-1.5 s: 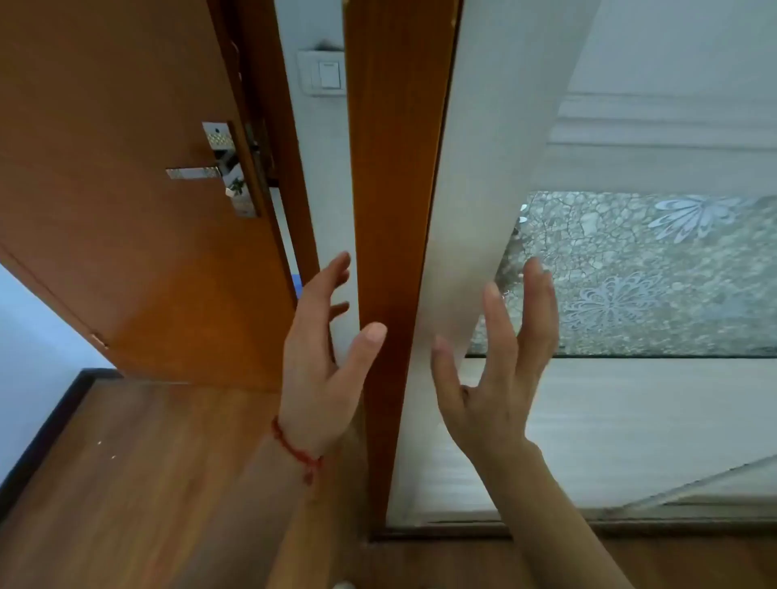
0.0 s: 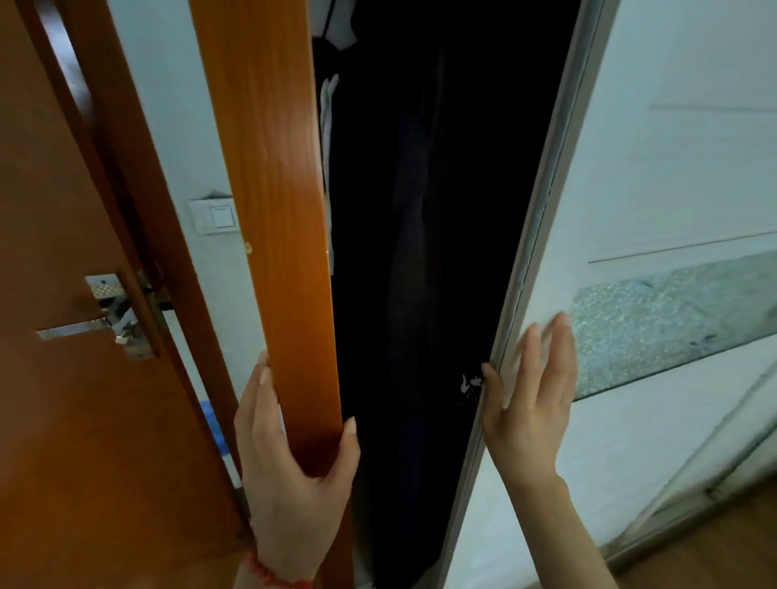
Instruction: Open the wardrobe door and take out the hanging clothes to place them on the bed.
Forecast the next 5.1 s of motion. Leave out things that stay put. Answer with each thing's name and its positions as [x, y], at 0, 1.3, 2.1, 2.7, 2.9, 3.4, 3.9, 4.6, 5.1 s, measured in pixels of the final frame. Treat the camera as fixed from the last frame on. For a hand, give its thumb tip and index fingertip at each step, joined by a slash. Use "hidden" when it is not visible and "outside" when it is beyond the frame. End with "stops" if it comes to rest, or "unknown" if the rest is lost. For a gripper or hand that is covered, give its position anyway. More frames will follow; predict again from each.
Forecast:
white sliding wardrobe door: [668, 291] outside outside stops
mauve T-shirt on a blue hanger: hidden [653, 228] [649, 244] [637, 241] [636, 237] [629, 221] [632, 204] [652, 254] [674, 363]
black T-shirt on a blue hanger: hidden outside outside outside outside [730, 192] [724, 180] outside outside
left hand: [358, 407]/[273, 359] [659, 156]/[634, 143] [738, 72]/[703, 86] [696, 66]/[679, 69] [695, 53]/[679, 62] [667, 57]/[673, 56] [671, 22]/[684, 25] [674, 99]/[690, 110] [688, 201]/[705, 211]
right hand: [494, 353]/[535, 324] [708, 302]/[750, 268] [753, 297]/outside outside [764, 146]/outside outside [773, 47]/[761, 64] outside/[776, 151] outside

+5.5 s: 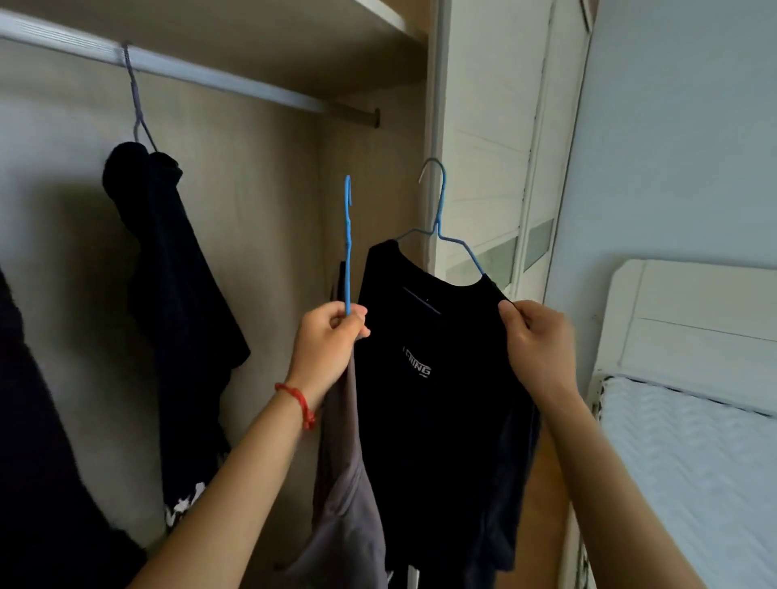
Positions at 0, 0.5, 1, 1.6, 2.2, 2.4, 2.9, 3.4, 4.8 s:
mauve T-shirt on a blue hanger: [344, 504] hidden hidden outside outside stops
black T-shirt on a blue hanger: [443, 431] outside outside outside outside hidden hidden hidden hidden
black trousers on a purple hanger: [43, 486] [43, 486] [43, 486] [43, 486] [43, 486] [43, 486] [43, 486] outside [30, 448]
navy shorts on a purple hanger: [182, 328] [182, 328] [182, 328] [182, 328] [182, 328] [182, 328] [182, 328] [190, 320] [255, 339]
left hand: [355, 313]/[369, 309] [625, 444]/[649, 499] outside outside outside/[425, 569] [345, 488]/[340, 466] [204, 251]/[187, 235] outside outside
right hand: [504, 300]/[515, 337] outside unknown

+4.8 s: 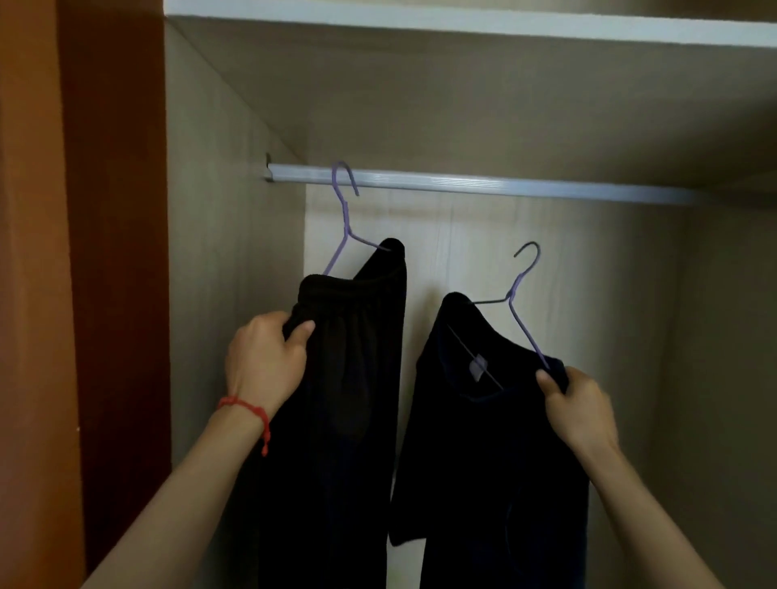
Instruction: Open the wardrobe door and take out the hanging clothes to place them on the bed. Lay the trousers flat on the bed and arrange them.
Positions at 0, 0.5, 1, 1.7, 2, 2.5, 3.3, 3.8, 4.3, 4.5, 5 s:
black trousers on a purple hanger: [334, 455] [350, 529] outside outside hidden hidden hidden hidden hidden hidden hidden
navy shorts on a purple hanger: [498, 468] [517, 577] outside hidden hidden hidden hidden hidden hidden hidden hidden
left hand: [306, 314]/[294, 338] [304, 447]/[299, 474] [237, 575]/outside outside unknown
right hand: [542, 368]/[544, 376] [558, 503]/[560, 511] outside unknown

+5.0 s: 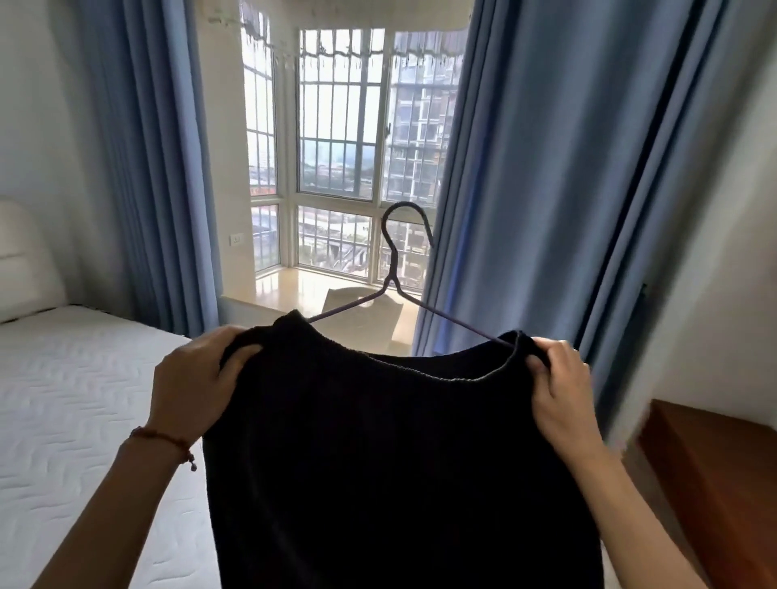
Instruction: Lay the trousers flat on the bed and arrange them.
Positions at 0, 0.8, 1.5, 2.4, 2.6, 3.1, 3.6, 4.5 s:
black trousers on a purple hanger: [401, 498] [336, 377] [298, 351] [266, 366] [262, 382] [265, 402] [270, 413] [279, 405]
left hand: [256, 345]/[254, 334] [238, 303]/[235, 297] [214, 324]/[214, 320] [190, 350]/[188, 353] [185, 369]/[174, 370] [256, 464]/[240, 470] [263, 490]/[251, 507] [291, 486]/[279, 495]
right hand: [529, 351]/[522, 343] [375, 272]/[368, 267] [309, 281]/[304, 281] [260, 318]/[254, 318] [250, 335]/[247, 330] [296, 409]/[292, 408] [301, 449]/[301, 451] [338, 431]/[341, 436]

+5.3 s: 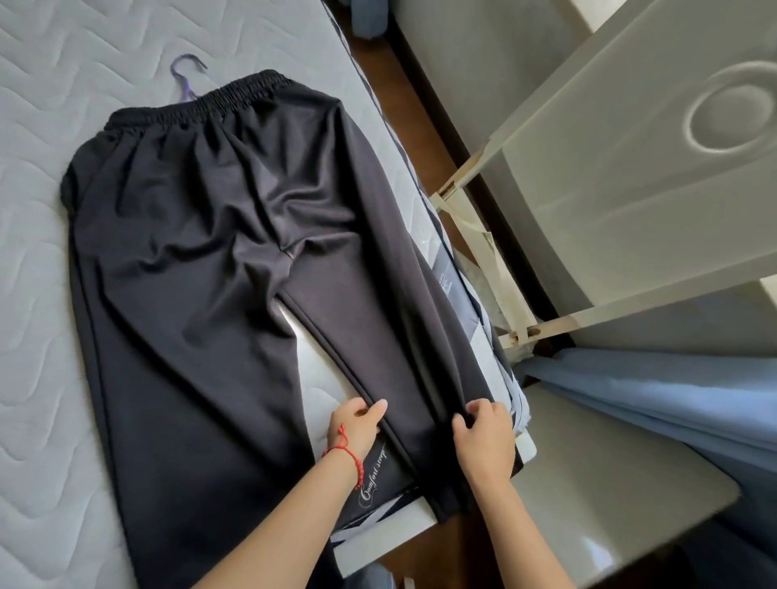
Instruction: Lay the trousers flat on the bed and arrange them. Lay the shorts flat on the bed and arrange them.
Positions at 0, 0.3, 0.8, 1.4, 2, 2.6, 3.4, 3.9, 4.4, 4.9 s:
black trousers on a purple hanger: [273, 285] [277, 281] [277, 281] [275, 285] [273, 298] [244, 331] stops
left hand: [384, 402]/[364, 422] [352, 407]/[357, 417] [395, 448]/[394, 449] [327, 337]/[319, 361] [290, 345]/[291, 346] outside outside outside unknown
right hand: [458, 412]/[466, 406] [527, 383]/[525, 387] [486, 426]/[502, 436] [485, 370]/[499, 360] [496, 394]/[513, 372] outside/[227, 570] outside outside outside outside

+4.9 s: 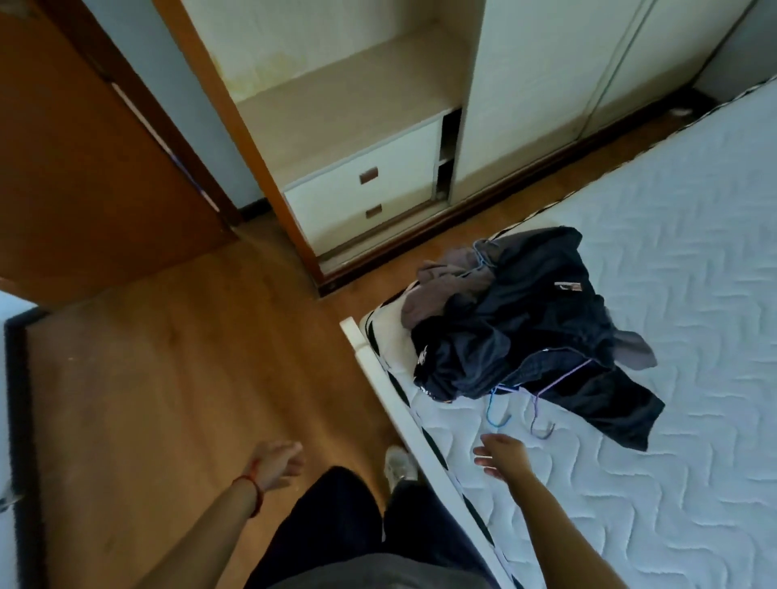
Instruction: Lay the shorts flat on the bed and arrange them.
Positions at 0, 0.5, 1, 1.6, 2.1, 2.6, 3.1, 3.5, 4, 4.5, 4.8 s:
navy shorts on a purple hanger: [516, 322] [516, 322] [516, 322] [504, 329] [499, 328] [505, 333] [542, 363] [728, 511] outside hidden hidden
left hand: [300, 443]/[302, 452] [415, 323]/[416, 330] [543, 302]/[543, 306] [589, 355]/[606, 369] [578, 356]/[590, 372] [591, 356]/[590, 355] [705, 322]/[703, 319] outside unknown
right hand: [484, 441]/[478, 444] [513, 428]/[505, 427] [487, 387]/[468, 397] [476, 374]/[471, 376] [479, 375]/[480, 376] [508, 393]/[519, 389] [629, 461]/[646, 458] outside unknown

